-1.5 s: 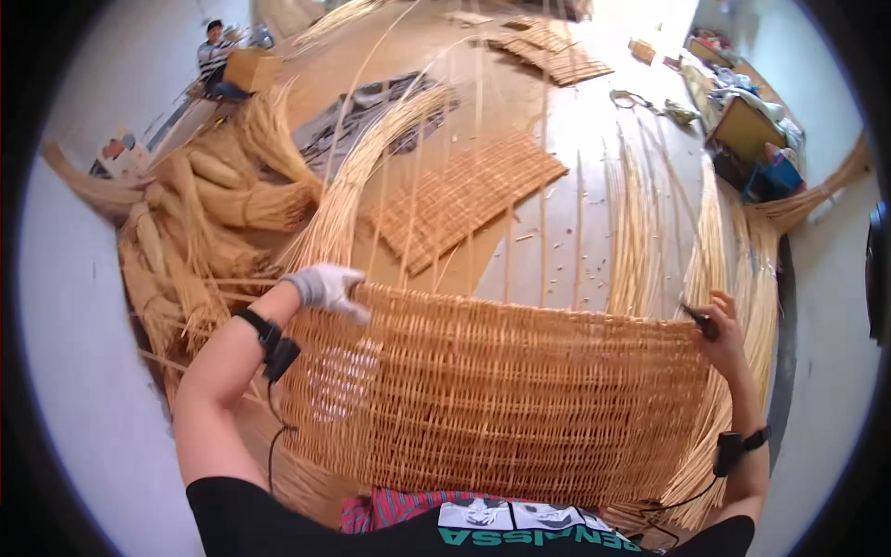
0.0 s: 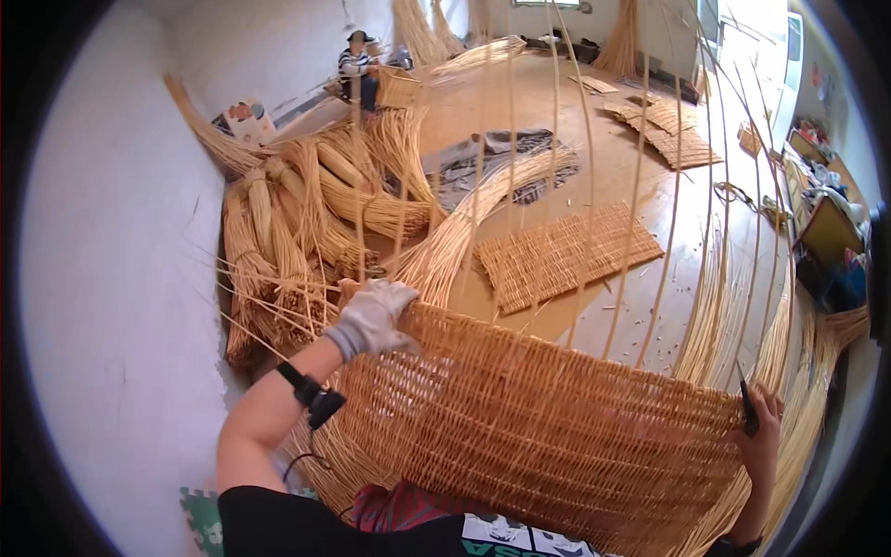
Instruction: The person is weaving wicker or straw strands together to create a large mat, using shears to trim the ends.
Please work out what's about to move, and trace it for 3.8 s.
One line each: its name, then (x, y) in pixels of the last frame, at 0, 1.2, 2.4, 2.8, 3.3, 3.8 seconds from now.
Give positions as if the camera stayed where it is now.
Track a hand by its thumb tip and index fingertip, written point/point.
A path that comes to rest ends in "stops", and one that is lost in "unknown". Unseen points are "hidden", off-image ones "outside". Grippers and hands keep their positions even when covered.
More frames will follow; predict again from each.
large woven wicker mat with protruding stakes: (529, 425) (539, 431) (576, 431) (557, 428) stops
awl with wooden handle: (748, 407) (582, 507) (565, 493) (567, 490) (571, 491) (574, 491)
left hand: (418, 352)/(406, 295) (439, 272)/(413, 227) (520, 371)/(514, 335) (528, 350)/(524, 322) stops
right hand: (727, 435)/(752, 392) (578, 505)/(586, 492) (562, 494)/(573, 481) (567, 493)/(574, 482) (572, 496)/(581, 481) (574, 494)/(581, 481)

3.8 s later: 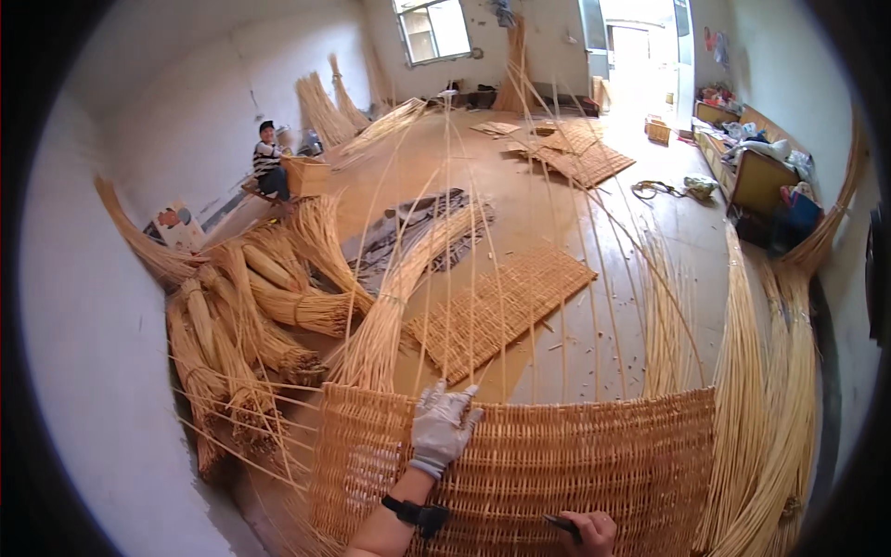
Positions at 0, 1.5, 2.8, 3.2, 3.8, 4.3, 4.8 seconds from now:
large woven wicker mat with protruding stakes: (522, 476) (503, 478) (493, 480) (498, 474) (514, 469) (546, 465) (511, 471)
awl with wooden handle: (564, 525) (565, 526) (576, 528) (591, 524) (613, 517) (704, 485) (688, 485)
left hand: (480, 411)/(472, 387) (476, 409)/(458, 381) (477, 408)/(465, 390) (493, 418)/(478, 388) (501, 412)/(484, 394) (483, 413)/(465, 392) (458, 407)/(443, 394)
right hand: (565, 527)/(566, 515) (567, 526)/(568, 514) (569, 525)/(571, 513) (571, 523)/(573, 513) (596, 523)/(599, 520) (699, 494)/(679, 514) (686, 492)/(672, 513)

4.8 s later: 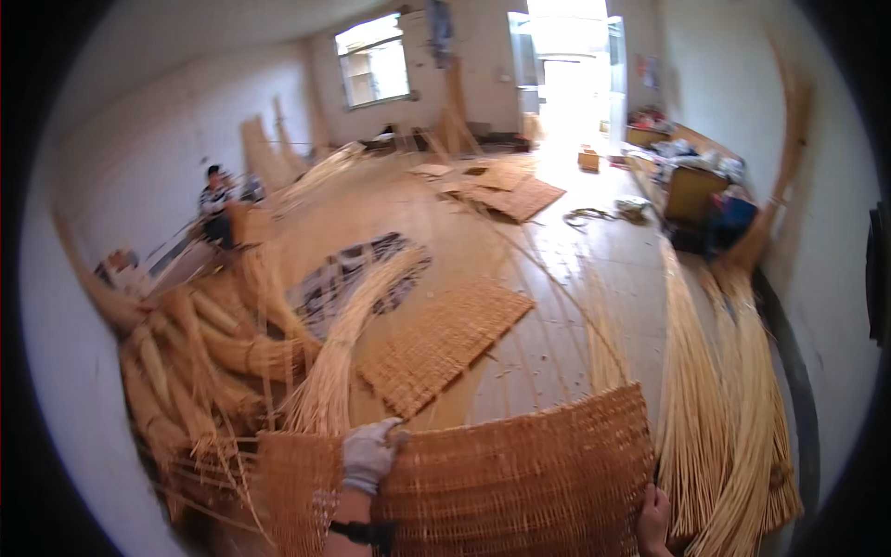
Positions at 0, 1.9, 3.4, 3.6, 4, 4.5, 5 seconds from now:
large woven wicker mat with protruding stakes: (473, 487) (441, 493) (473, 505) (475, 506) (478, 505) (487, 491) (517, 495)
left hand: (412, 432)/(398, 423) (184, 490)/(184, 496) (402, 408)/(401, 389) (417, 405)/(414, 385) (457, 406)/(457, 385) (537, 409)/(541, 377) (580, 416)/(580, 388)
right hand: (654, 484)/(645, 505) (652, 485)/(644, 498) (659, 486)/(649, 509) (655, 489)/(645, 512) (649, 490)/(639, 512) (643, 492)/(632, 511) (630, 486)/(620, 501)

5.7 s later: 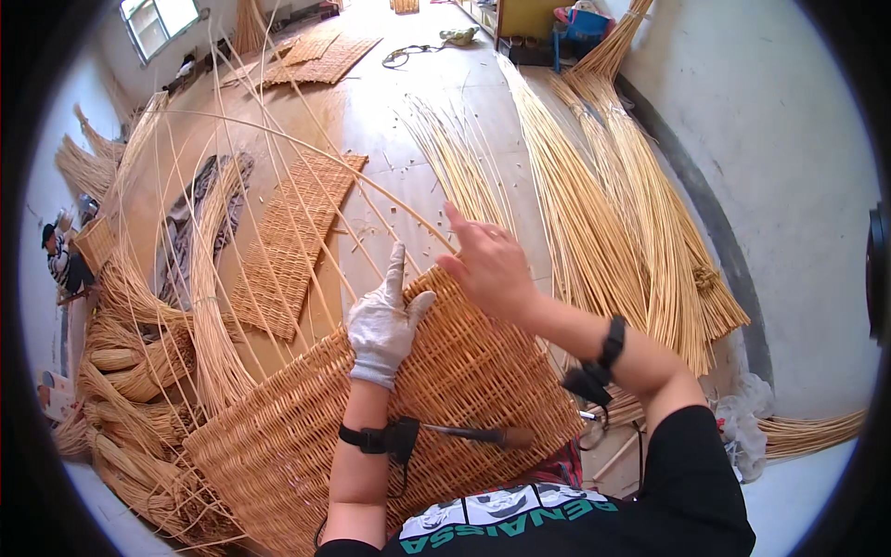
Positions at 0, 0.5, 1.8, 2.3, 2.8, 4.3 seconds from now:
large woven wicker mat with protruding stakes: (397, 411) (404, 400) (449, 360) (436, 370) (427, 370) (426, 385)
long wicker rod: hidden hidden (512, 257) (549, 220) (636, 231) (573, 203)
left hand: (430, 298)/(399, 248) (427, 299)/(403, 255) (394, 295)/(387, 269) (415, 270)/(419, 241) (450, 247)/(453, 242) (448, 252)/(450, 250)
right hand: (438, 262)/(448, 216) (422, 233)/(434, 268) (506, 334)/(515, 334) (574, 291)/(558, 288) (529, 303)/(529, 297) (523, 232)/(516, 236)

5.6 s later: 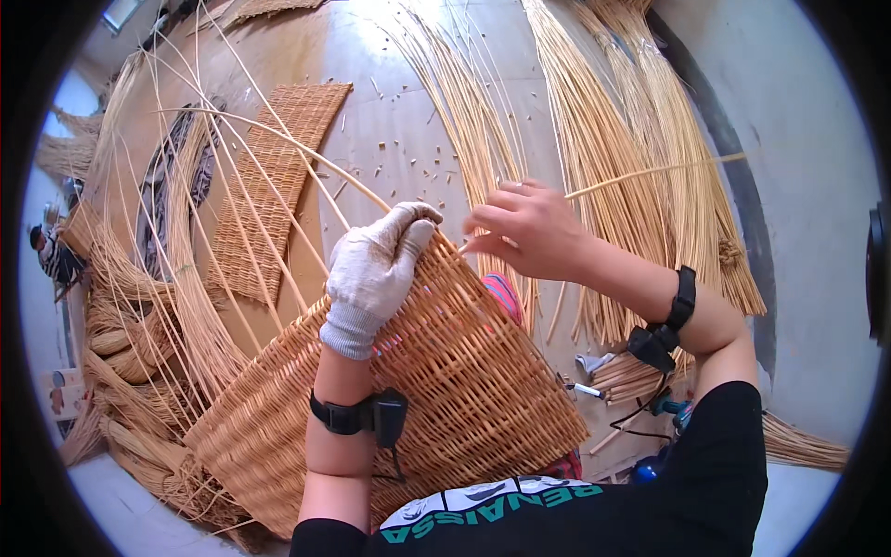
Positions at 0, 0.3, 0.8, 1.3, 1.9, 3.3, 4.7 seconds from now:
large woven wicker mat with protruding stakes: (397, 383) (404, 387) (439, 380) (443, 368) (441, 365) (397, 397) (401, 392)
long wicker rod: (599, 185) (589, 169) (561, 183) (583, 177) (575, 179) (617, 164) (625, 162)
long wicker rod: hidden hidden hidden hidden (521, 215) (672, 218) (649, 180)
left hand: (427, 226)/(432, 221) (438, 228)/(437, 222) (420, 222)/(423, 221) (424, 219)/(420, 216) (428, 222)/(421, 215) (435, 223)/(432, 194) (435, 227)/(437, 199)
right hand: (471, 252)/(487, 238) (475, 248)/(487, 243) (585, 229)/(582, 226) (514, 304)/(524, 294) (520, 297)/(524, 294) (611, 227)/(612, 227) (497, 272)/(499, 269)

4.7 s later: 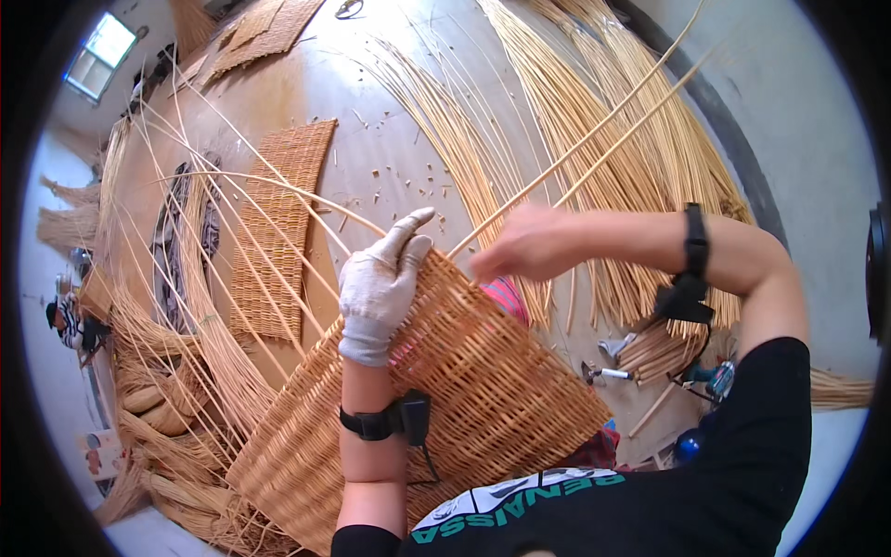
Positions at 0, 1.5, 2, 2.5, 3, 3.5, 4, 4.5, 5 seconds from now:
large woven wicker mat with protruding stakes: (418, 397) (446, 373) (441, 394) (430, 392) (428, 393) (425, 386) (434, 384) (455, 376) (464, 383)
long wicker rod: (585, 139) (557, 161) (535, 186) (561, 159) (569, 153) (562, 152) (541, 171) (548, 162) (561, 156)
long wicker rod: (613, 150) (581, 180) (605, 163) (600, 159) (610, 156) (596, 159) (579, 176) stops
long wicker rod: hidden (560, 216) (662, 201) (590, 187) (596, 158) (593, 177) (577, 188) (574, 193) (580, 198)
long wicker rod: hidden hidden hidden hidden hidden hidden hidden (537, 197) (550, 177)
left hand: (421, 240)/(419, 214) (410, 238)/(402, 212) (423, 237)/(412, 210) (423, 233)/(413, 211) (424, 234)/(416, 209) (423, 236)/(414, 212) (421, 236)/(416, 215) (411, 240)/(400, 212) (421, 235)/(405, 191)
right hand: (488, 270)/(489, 267) (537, 296)/(537, 297) (614, 265)/(607, 255) (549, 246)/(543, 243) (533, 291)/(530, 277) (545, 270)/(547, 257) (505, 301)/(511, 292) (529, 287)/(544, 271) (583, 270)/(570, 267)

